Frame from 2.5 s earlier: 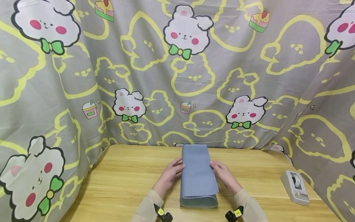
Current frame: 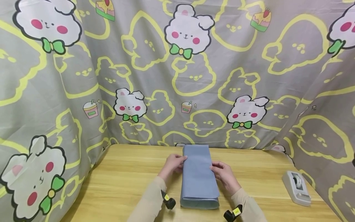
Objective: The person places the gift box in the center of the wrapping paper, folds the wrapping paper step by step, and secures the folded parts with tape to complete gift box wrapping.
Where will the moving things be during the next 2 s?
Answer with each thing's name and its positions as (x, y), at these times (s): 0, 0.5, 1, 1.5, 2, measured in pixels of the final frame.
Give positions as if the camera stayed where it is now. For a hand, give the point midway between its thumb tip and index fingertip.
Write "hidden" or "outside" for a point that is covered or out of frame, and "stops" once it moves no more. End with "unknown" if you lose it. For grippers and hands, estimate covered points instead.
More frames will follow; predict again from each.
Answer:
left hand: (186, 160) (186, 155) (186, 157) (185, 166) (185, 180)

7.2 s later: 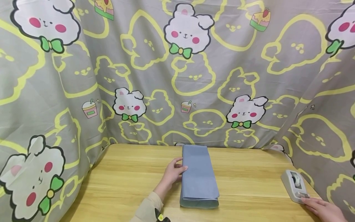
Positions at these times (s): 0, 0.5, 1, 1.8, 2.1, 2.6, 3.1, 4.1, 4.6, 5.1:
piece of clear tape: hidden hidden (284, 170) (221, 148) (212, 150) (209, 153) (209, 155) hidden hidden hidden

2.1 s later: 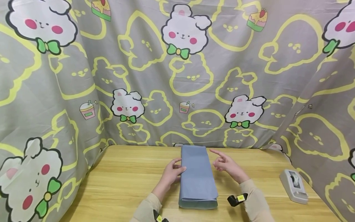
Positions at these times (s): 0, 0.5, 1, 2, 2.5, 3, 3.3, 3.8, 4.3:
right hand: (213, 157) (210, 160) (209, 162) (211, 170) (211, 171) (211, 172) (211, 173) (211, 172) (215, 169)

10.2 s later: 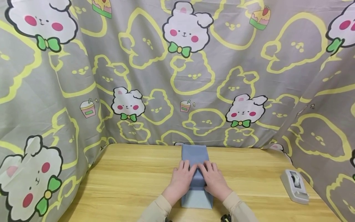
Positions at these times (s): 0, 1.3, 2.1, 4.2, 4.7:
left hand: (193, 175) (182, 187) (182, 190) unknown

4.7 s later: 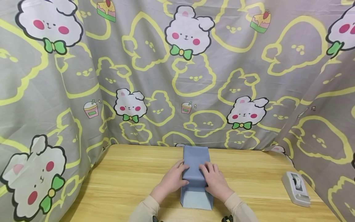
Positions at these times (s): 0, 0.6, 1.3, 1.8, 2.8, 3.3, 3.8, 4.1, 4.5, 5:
right hand: (204, 178) (213, 188) (212, 192) (212, 194) (212, 199) (213, 206) (211, 199) (212, 200) (214, 206) (212, 197)

